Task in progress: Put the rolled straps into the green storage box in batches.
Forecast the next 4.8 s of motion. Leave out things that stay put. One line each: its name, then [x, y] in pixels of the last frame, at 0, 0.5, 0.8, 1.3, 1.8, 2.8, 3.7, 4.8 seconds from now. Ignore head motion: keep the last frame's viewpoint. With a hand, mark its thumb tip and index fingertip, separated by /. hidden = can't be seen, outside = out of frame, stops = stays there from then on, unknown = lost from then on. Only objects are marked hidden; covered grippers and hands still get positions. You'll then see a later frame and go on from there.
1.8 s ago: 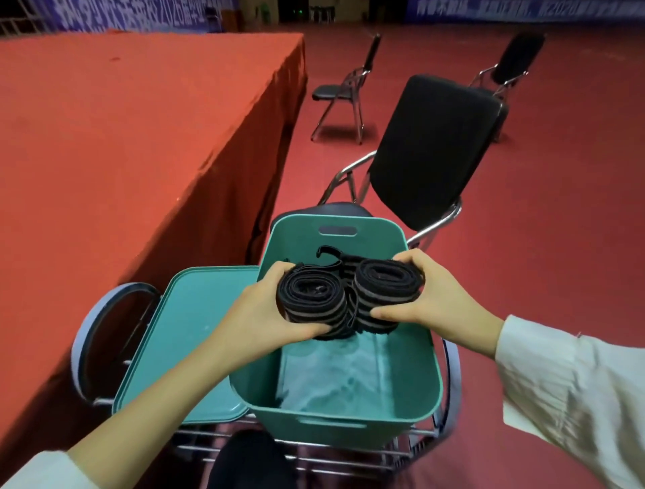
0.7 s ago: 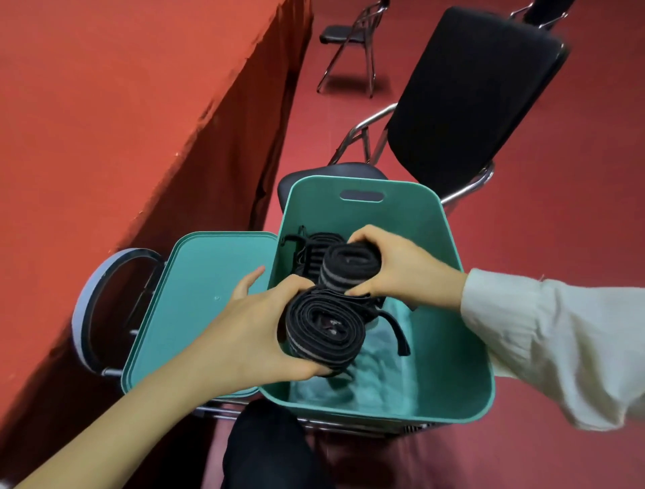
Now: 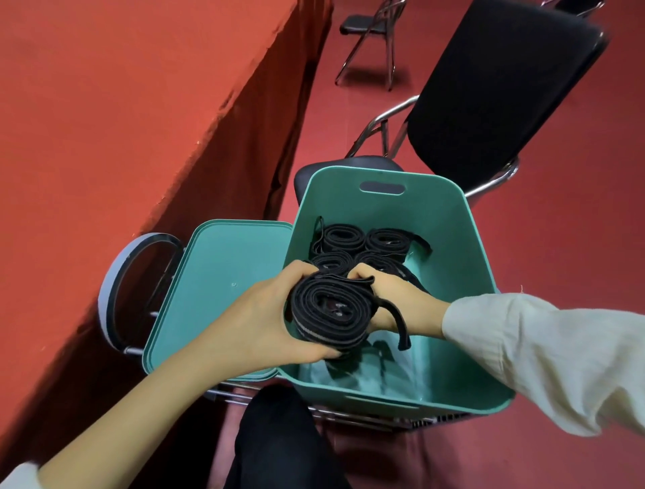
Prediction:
rolled black strap with grey stripes: [374, 295] [375, 319] [354, 318] [329, 318] [323, 316] [322, 304] [326, 310] [326, 310]
rolled black strap with grey stripes: [332, 311] [335, 234] [340, 212] [327, 210] [332, 212] [326, 213] [365, 228] [382, 311]
left hand: [340, 352]/[330, 282] [349, 266]/[331, 214] [353, 240]/[337, 195] [339, 237]/[322, 194] [343, 240]/[327, 196] [337, 239]/[322, 195] [369, 261]/[367, 206] [330, 326]/[327, 292]
right hand: [353, 326]/[348, 290] [376, 340]/[375, 296] [353, 343]/[354, 297] [324, 340]/[326, 296] [319, 336]/[323, 294] [323, 320]/[328, 283] [378, 274]/[394, 169] [383, 334]/[368, 281]

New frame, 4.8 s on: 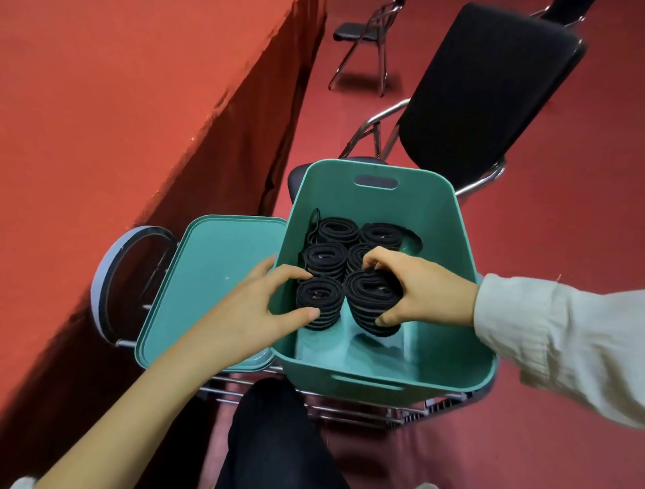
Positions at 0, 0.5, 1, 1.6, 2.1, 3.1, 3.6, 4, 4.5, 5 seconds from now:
rolled black strap with grey stripes: [374, 299] [363, 306] [361, 307] [360, 306] [367, 314] stops
left hand: [324, 312]/[320, 279] [319, 312]/[319, 272] [321, 312]/[320, 269] [319, 313]/[319, 268] [320, 295]/[313, 232] unknown
right hand: [376, 322]/[360, 270] [369, 326]/[353, 278] [373, 326]/[350, 279] [366, 321]/[347, 271] [349, 289]/[347, 247] unknown

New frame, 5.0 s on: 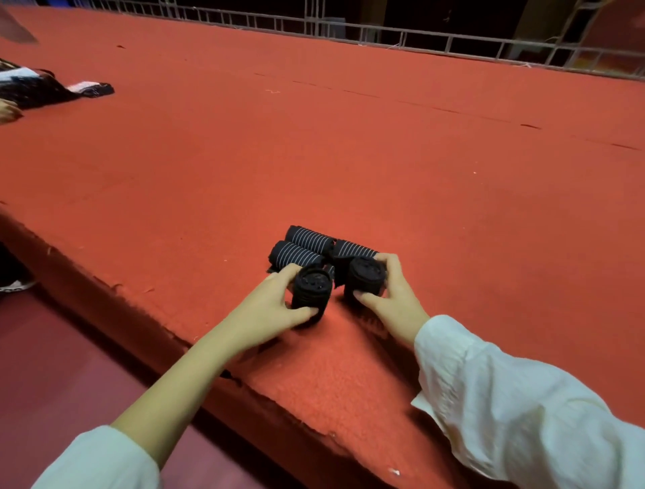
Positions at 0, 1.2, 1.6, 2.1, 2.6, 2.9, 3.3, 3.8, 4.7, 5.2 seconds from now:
rolled black strap with thin white stripes: [311, 292] [337, 294] [408, 269] hidden hidden hidden hidden hidden hidden hidden
rolled black strap with thin white stripes: [365, 281] [368, 299] [465, 283] hidden hidden hidden hidden hidden hidden hidden
left hand: [318, 308]/[316, 282] [341, 313]/[346, 288] [415, 284]/[421, 251] unknown
right hand: [353, 298]/[366, 268] [358, 315]/[361, 287] [452, 297]/[466, 261] unknown

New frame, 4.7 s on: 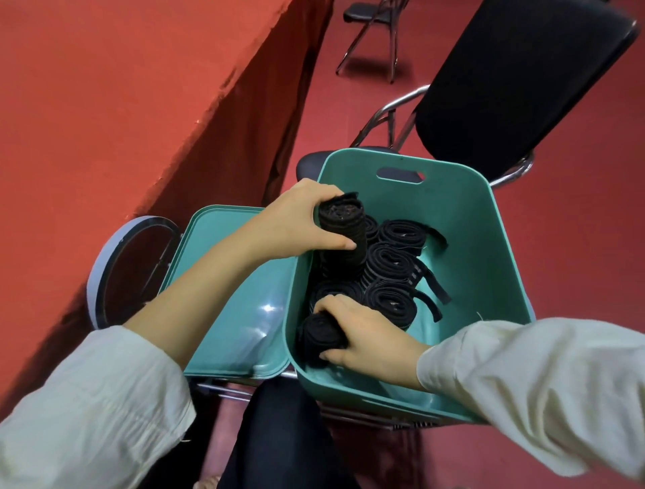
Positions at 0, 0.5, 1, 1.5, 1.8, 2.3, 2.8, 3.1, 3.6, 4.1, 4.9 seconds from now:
rolled black strap with thin white stripes: [343, 230] [340, 229] [341, 231] [387, 243] [428, 280] [383, 357] [359, 341] [360, 342] [363, 349] [399, 420] [399, 420]
left hand: [355, 243]/[351, 216] [352, 247]/[348, 219] [350, 249]/[350, 213] [375, 261]/[379, 209] [375, 273]/[392, 201] [355, 271]/[350, 241] [353, 271]/[353, 242] [348, 267]/[350, 240] [345, 268]/[346, 240] [343, 259]/[343, 227] unknown
right hand: [319, 355]/[311, 316] [319, 365]/[322, 319] [322, 358]/[317, 310] [373, 268]/[382, 190] [373, 279]/[376, 221] [368, 359]/[363, 312] [347, 346]/[347, 306] [347, 350]/[347, 305] [354, 358]/[352, 302] [371, 278]/[376, 232] unknown

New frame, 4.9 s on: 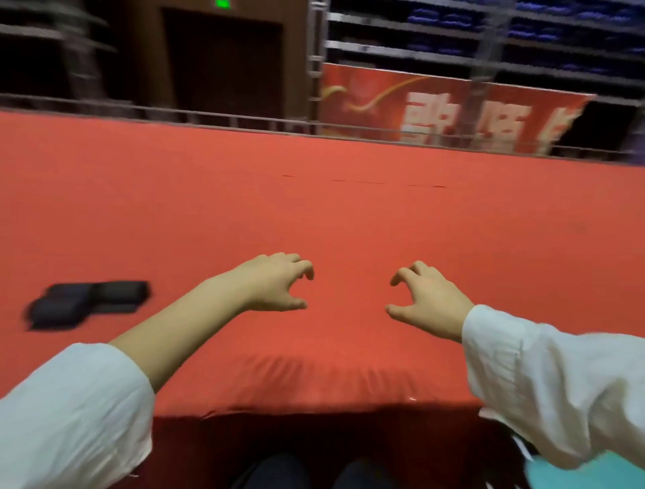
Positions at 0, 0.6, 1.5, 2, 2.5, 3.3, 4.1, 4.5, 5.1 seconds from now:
rolled black strap with thin white stripes: [57, 313] [57, 313] [58, 326] [56, 313] [181, 254] outside outside outside outside
rolled black strap with thin white stripes: [122, 294] [122, 294] [112, 301] [104, 302] [217, 255] outside outside outside outside
left hand: [311, 302]/[313, 274] [30, 348]/[41, 314] [52, 334]/[61, 313] [66, 321]/[60, 302] [186, 259]/[185, 246] outside outside outside outside
right hand: [382, 304]/[389, 280] [104, 307]/[108, 289] [103, 306]/[111, 297] [95, 312]/[96, 293] [207, 261]/[217, 243] outside outside outside outside

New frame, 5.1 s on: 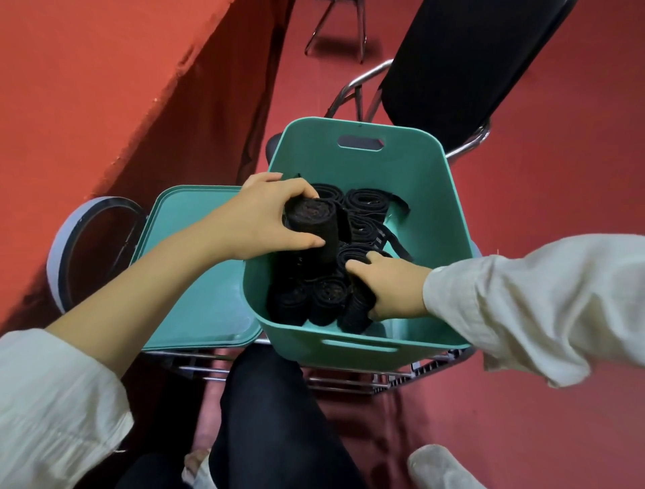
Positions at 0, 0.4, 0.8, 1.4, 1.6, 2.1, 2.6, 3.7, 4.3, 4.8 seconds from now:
rolled black strap with thin white stripes: [311, 230] [311, 230] [309, 230] [335, 212] [349, 197] [350, 229] [338, 303] [290, 317] [290, 314] hidden
left hand: [321, 237]/[320, 198] [321, 238]/[320, 196] [321, 245]/[322, 201] [341, 239]/[347, 180] [350, 227]/[355, 148] [339, 256]/[339, 189] [314, 239]/[310, 222] [307, 240]/[309, 224] [300, 223]/[300, 210] outside
right hand: [366, 315]/[350, 278] [358, 313]/[358, 275] [356, 310]/[360, 279] [346, 241]/[354, 172] [344, 228]/[344, 148] [341, 257]/[332, 205] [332, 318]/[306, 268] [289, 335]/[266, 298] [321, 247]/[317, 219] outside

